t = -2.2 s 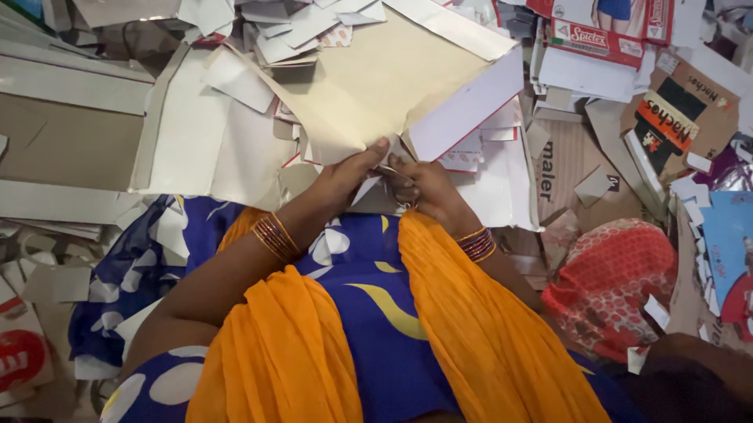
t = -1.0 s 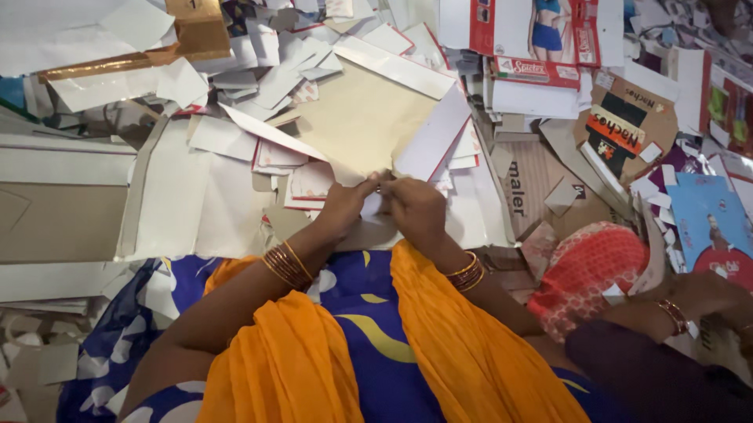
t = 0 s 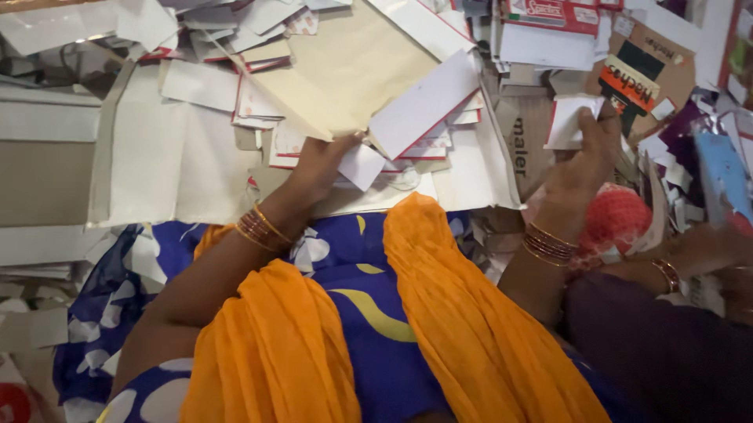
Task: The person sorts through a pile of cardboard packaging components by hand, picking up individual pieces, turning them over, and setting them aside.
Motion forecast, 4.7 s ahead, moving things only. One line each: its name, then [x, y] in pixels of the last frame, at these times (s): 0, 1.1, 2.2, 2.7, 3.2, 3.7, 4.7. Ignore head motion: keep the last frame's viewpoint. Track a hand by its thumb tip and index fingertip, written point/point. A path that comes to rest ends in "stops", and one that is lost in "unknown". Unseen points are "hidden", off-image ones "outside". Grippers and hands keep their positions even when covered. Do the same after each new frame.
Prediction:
red Spictex printed carton: [347, 76] [321, 55] [323, 64] outside [361, 67] [349, 87] [362, 86]
left hand: [358, 134]/[364, 139] [357, 142]/[370, 127] [354, 143]/[342, 138] [312, 103]/[264, 81] [367, 185]/[373, 104] [325, 173]/[366, 162] [362, 209]/[400, 190]
right hand: [588, 116]/[594, 104] [364, 163]/[351, 137] [411, 113]/[413, 109] [503, 85]/[492, 79] [438, 122]/[430, 113] [496, 105]/[450, 101] [444, 156]/[456, 117]

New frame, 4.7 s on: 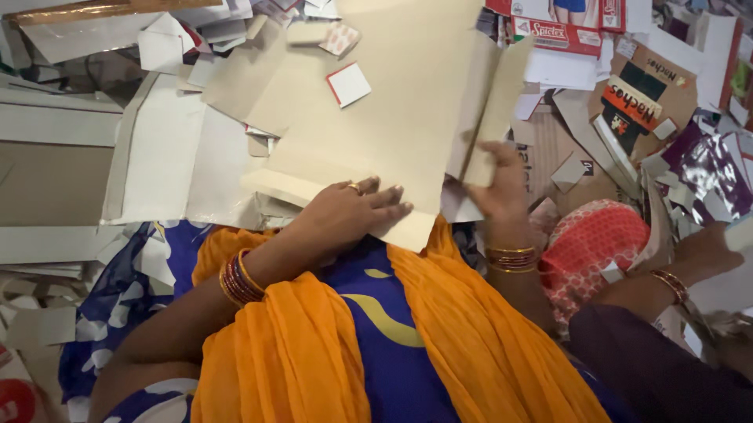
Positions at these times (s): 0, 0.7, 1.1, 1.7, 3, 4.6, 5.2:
red Spictex printed carton: [376, 106] [467, 30] [578, 18] [379, 94] [397, 6] outside outside
small metal cutter with string: hidden hidden [385, 195] hidden hidden [340, 194] [349, 194]
left hand: [371, 222]/[408, 205] [378, 210]/[388, 141] [355, 173]/[346, 112] [293, 144]/[278, 111] [280, 135]/[273, 118] [319, 177]/[322, 163] [330, 178]/[336, 164]
right hand: [451, 175]/[464, 139] outside outside [419, 228]/[399, 201] [512, 199]/[477, 181] [621, 13]/[629, 15] [594, 32]/[683, 20]

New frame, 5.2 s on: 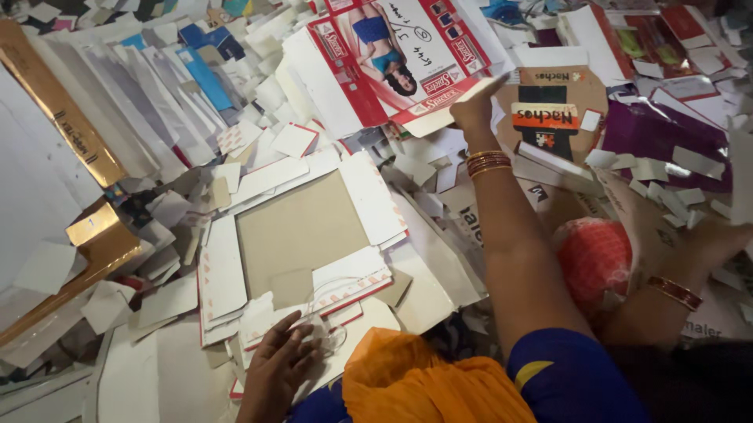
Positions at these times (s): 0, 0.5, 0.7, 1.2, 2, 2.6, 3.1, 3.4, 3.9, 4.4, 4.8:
red Spictex printed carton: [398, 59] [420, 128] stops
white carton with red logo pattern: [300, 241] [300, 241] [304, 233] [283, 258] [288, 241] [302, 188] [284, 196] [286, 222] [305, 236] [298, 223] [291, 239]
small metal cutter with string: [320, 337] [310, 334] hidden hidden hidden hidden [217, 329] stops
left hand: [295, 336]/[298, 316] [294, 326]/[296, 310] [309, 373]/[320, 344] [291, 401]/[292, 390] [263, 279]/[198, 262] [292, 263]/[234, 250] [286, 293]/[283, 279] [265, 286]/[240, 264] [237, 291]/[250, 277] [222, 296]/[251, 252] [248, 275]/[279, 261]
right hand: [459, 104]/[514, 71] [415, 147]/[442, 138] [379, 205]/[386, 192] [375, 195]/[374, 165] [384, 228]/[380, 203] [374, 232]/[388, 200] [359, 270]/[376, 243] [368, 250]/[373, 199] [377, 299]/[355, 260] [342, 277]/[309, 275] [339, 351]/[318, 323]

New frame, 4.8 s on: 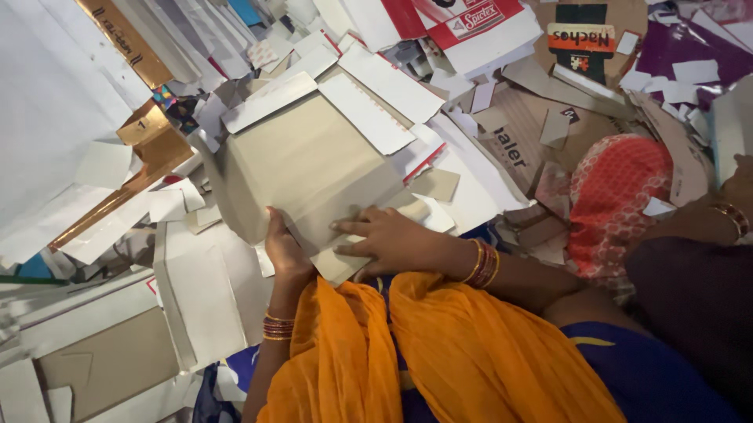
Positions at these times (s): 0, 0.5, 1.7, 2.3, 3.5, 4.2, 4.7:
white carton with red logo pattern: [308, 170] [312, 178] [337, 140] [333, 124] [345, 143] [336, 133] [330, 148]
left hand: [268, 208]/[298, 194] [293, 210]/[297, 204] [328, 240]/[321, 235] [285, 213]/[273, 188] [308, 230]/[272, 188] [294, 216]/[299, 206] [250, 221]/[263, 196]
right hand: [363, 279]/[340, 253] [389, 220]/[398, 170] [439, 150]/[429, 119] [433, 133]/[421, 127] [307, 328]/[302, 289] [436, 147]/[476, 102] [441, 132]/[439, 115]

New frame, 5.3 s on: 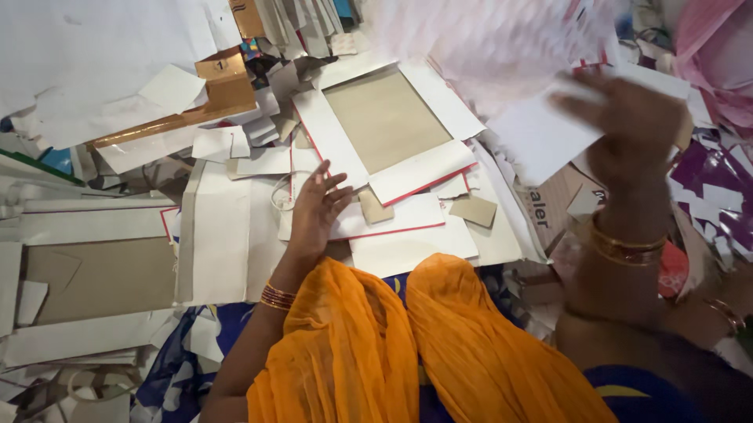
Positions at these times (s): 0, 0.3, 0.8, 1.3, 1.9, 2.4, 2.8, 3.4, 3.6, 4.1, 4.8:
white carton with red logo pattern: [506, 47] [401, 131] [392, 151] [403, 156] [425, 159] [418, 148] [424, 116] [398, 138] [420, 101] [427, 103] [407, 132]
left hand: [317, 180]/[328, 164] [286, 172]/[347, 164] [301, 177]/[340, 160] [318, 198]/[298, 165] [296, 206]/[315, 189] [259, 208]/[258, 205] [230, 202]/[237, 200] [255, 171]/[249, 147] [252, 184]/[249, 155] [289, 214]/[320, 160] [334, 200]/[324, 169]
right hand: [578, 115]/[554, 114] [481, 209]/[445, 208] [476, 227]/[446, 220] [487, 242]/[454, 230] [506, 182]/[541, 149] [551, 128]/[515, 111] [589, 114]/[528, 93] [531, 152]/[539, 139] [541, 173]/[552, 160] [525, 189]/[530, 180] [484, 220]/[495, 186]

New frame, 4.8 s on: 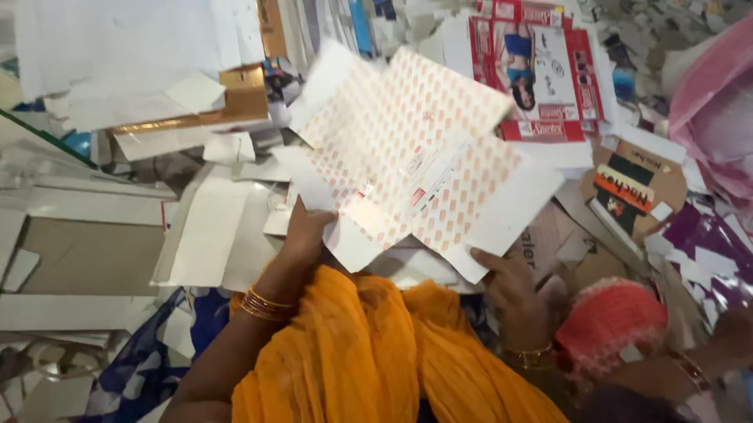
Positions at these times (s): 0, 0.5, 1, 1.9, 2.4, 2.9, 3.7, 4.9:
white carton with red logo pattern: [412, 159] [420, 183] [428, 186] [413, 152] [584, 88] [547, 81] [522, 89] [522, 89]
white carton with red edges: [398, 99] [398, 99] [398, 99] [398, 99] [398, 99] [398, 99] [383, 143] [346, 147]
left hand: [335, 213]/[329, 184] [336, 227]/[338, 208] [343, 228]/[345, 210] [329, 210]/[331, 191] [314, 207]/[327, 193] [316, 207]/[327, 192] [323, 215]/[330, 197] [322, 225]/[317, 185]
right hand: [475, 250]/[487, 219] [548, 205]/[494, 185] [578, 208]/[541, 191] [496, 243]/[492, 228] [587, 144]/[585, 140] [553, 152]/[553, 162] [422, 164]/[458, 147] [440, 240]/[432, 194]

